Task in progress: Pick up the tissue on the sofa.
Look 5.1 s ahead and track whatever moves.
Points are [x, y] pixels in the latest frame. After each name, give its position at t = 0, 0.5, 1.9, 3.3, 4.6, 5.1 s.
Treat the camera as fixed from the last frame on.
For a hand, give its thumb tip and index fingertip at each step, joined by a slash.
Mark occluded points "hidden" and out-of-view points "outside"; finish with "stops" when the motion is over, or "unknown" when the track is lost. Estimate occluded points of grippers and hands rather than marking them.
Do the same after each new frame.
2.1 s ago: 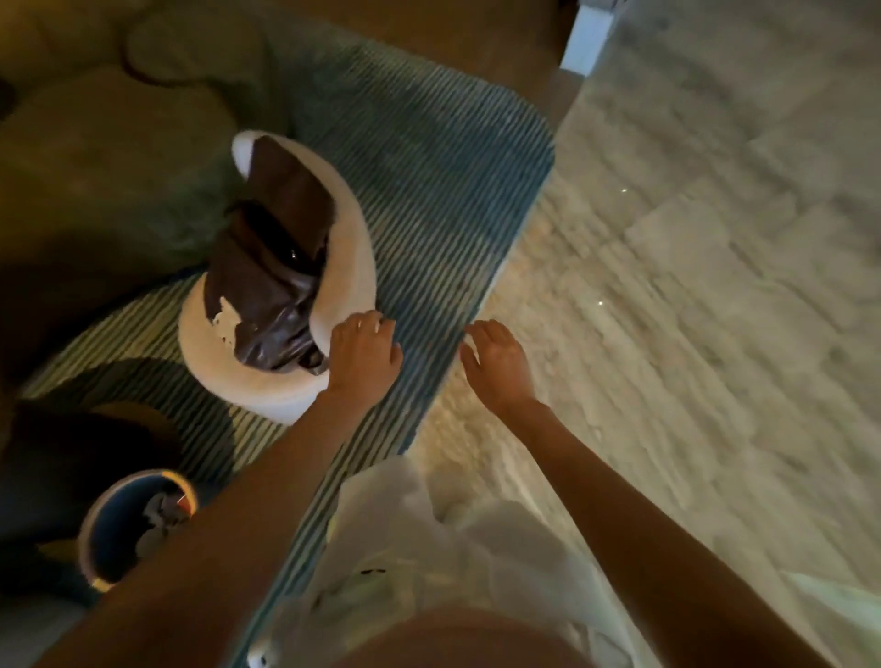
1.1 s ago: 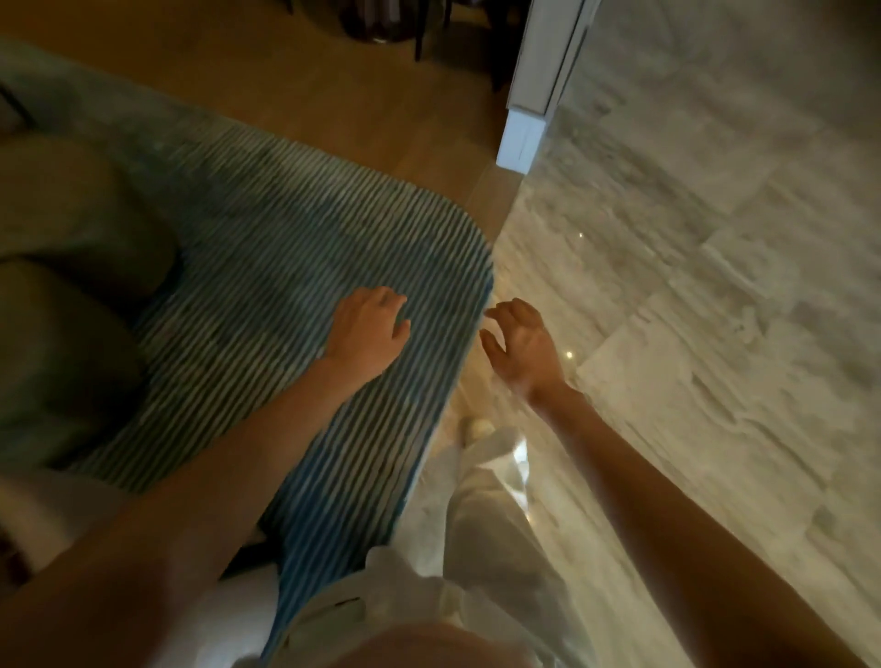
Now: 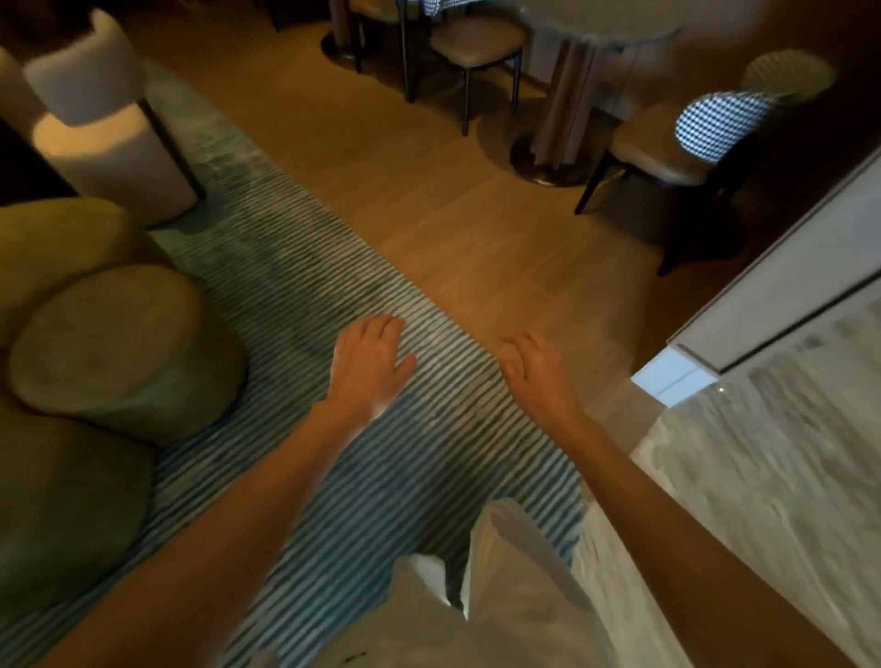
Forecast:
left hand: [412, 353]/[397, 321] [441, 182]/[424, 169] outside outside outside outside
right hand: [506, 359]/[505, 341] [500, 176]/[497, 169] outside outside outside outside

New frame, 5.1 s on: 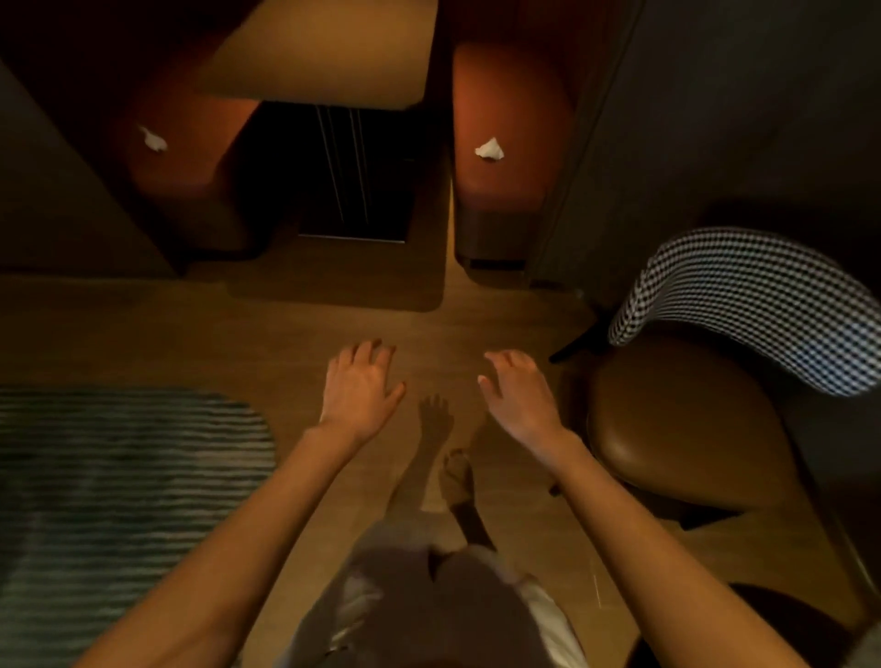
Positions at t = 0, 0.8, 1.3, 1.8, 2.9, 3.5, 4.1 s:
folded crumpled white tissue: [490, 149] [490, 149] [490, 149] [490, 149] [486, 121] [425, 21] [309, 41]
left hand: [402, 381]/[388, 345] [464, 160]/[452, 144] [467, 98]/[460, 90] [472, 95]/[464, 93] [467, 110]/[459, 110] [397, 42]/[384, 36] [293, 71]/[275, 63]
right hand: [482, 374]/[487, 351] [511, 155]/[512, 148] [499, 102]/[502, 101] [491, 108]/[494, 103] [487, 125]/[486, 120] [422, 24]/[420, 19] [306, 44]/[303, 41]

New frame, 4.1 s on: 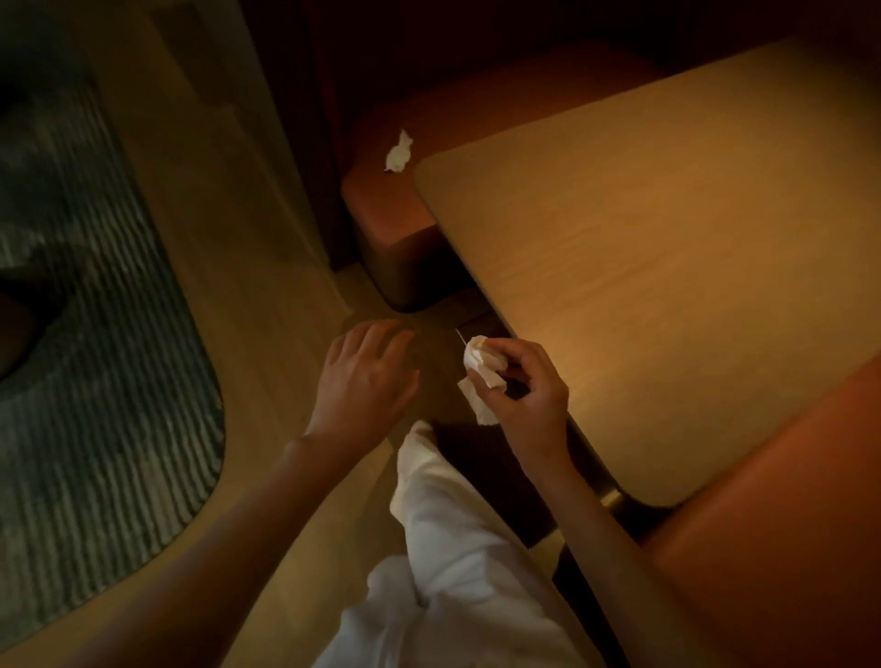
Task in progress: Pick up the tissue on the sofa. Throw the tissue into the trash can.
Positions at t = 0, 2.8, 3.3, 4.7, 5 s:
folded crumpled white tissue: [482, 373] [420, 120] [371, 86] outside outside
crumpled white tissue: [399, 153] [395, 119] [347, 106] outside outside
left hand: [413, 379]/[405, 336] [390, 134]/[387, 131] [347, 131]/[341, 122] outside outside
right hand: [473, 370]/[487, 346] [417, 125]/[427, 115] [368, 92]/[378, 81] outside outside

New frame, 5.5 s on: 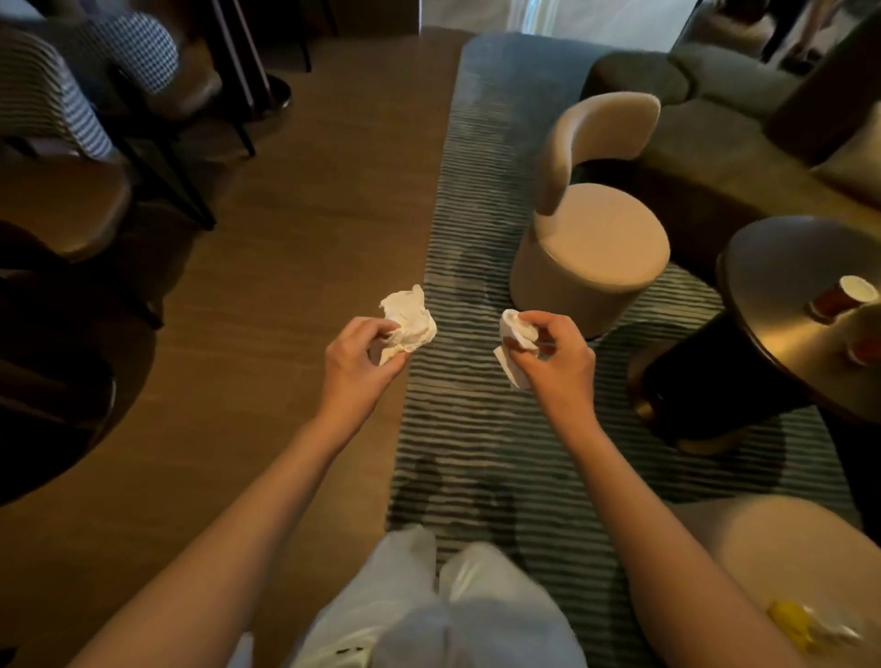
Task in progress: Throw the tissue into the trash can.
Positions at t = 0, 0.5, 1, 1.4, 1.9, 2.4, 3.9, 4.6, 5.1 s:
folded crumpled white tissue: [515, 342] [506, 165] [496, 58] [494, 9] outside outside outside outside outside
crumpled white tissue: [407, 321] [426, 166] [440, 75] [443, 17] outside outside outside outside outside
left hand: [403, 352]/[399, 330] [428, 169]/[424, 152] [442, 72]/[439, 57] [441, 12]/outside outside outside outside outside outside
right hand: [509, 345]/[519, 319] [500, 168]/[507, 151] [493, 59]/[497, 48] [491, 10]/[497, 3] outside outside outside outside outside

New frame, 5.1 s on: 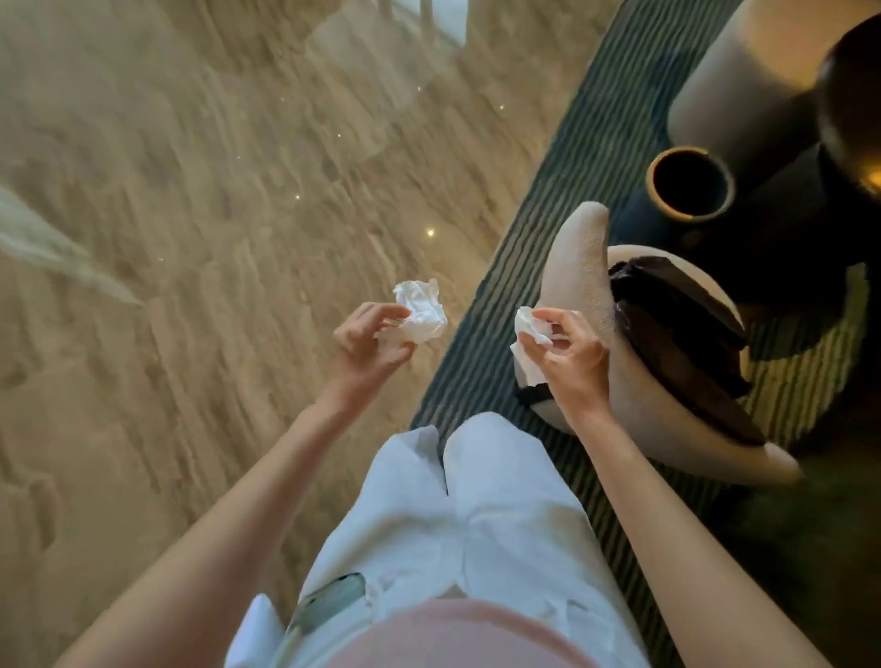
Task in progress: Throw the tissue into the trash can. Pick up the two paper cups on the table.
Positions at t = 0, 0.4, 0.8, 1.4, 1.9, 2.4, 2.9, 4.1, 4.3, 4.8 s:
folded crumpled white tissue: [530, 337] [589, 175] [671, 90] [731, 73] [732, 143] [720, 144] [742, 86] hidden hidden hidden
crumpled white tissue: [420, 311] [503, 158] [617, 54] [712, 58] [716, 151] [686, 147] [686, 147] hidden hidden hidden
left hand: [410, 346]/[406, 316] [500, 164]/[504, 139] [612, 45]/[625, 25] [708, 38]/[722, 31] [716, 134]/[728, 134] [714, 118]/[732, 120] [758, 62]/[778, 71] [512, 59]/[528, 86] [504, 135]/[520, 166] [487, 367]/[506, 411]
right hand: [521, 331]/[536, 313] [581, 179]/[594, 173] [660, 100]/[675, 93] [725, 83]/[739, 84] [729, 147]/[731, 158] [716, 147]/[723, 157] [734, 88]/[745, 106] [433, 48]/[428, 76] [407, 113]/[399, 143] [373, 361]/[362, 391]

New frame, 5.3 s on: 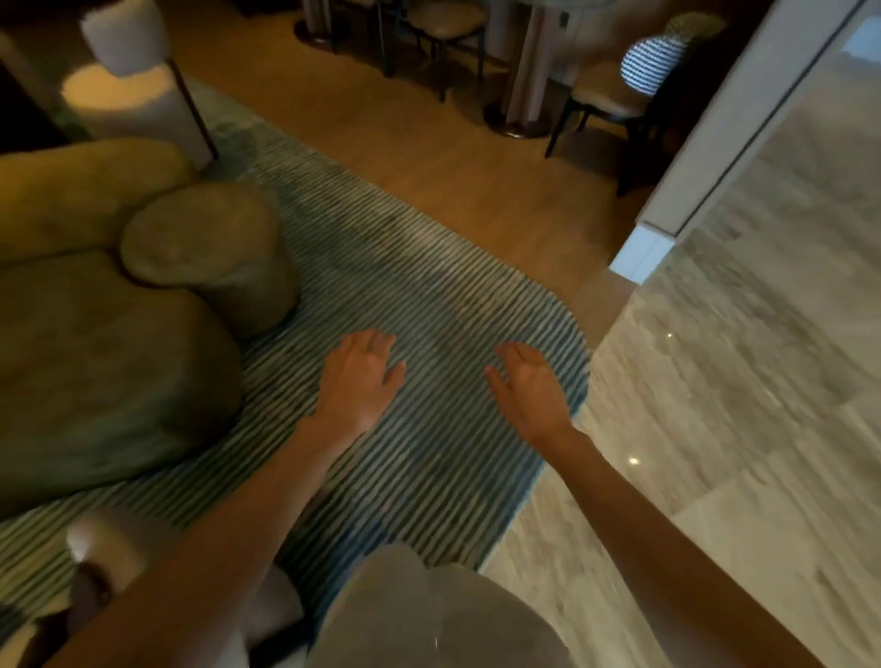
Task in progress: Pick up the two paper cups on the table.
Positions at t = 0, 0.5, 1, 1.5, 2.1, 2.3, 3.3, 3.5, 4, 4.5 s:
left hand: [399, 361]/[386, 337] [355, 165]/[344, 154] [357, 54]/[346, 50] [317, 5]/[306, 3] outside outside outside outside outside outside
right hand: [492, 370]/[501, 352] [427, 172]/[432, 165] [407, 59]/[410, 57] [358, 1]/[358, 2] outside outside outside outside outside outside

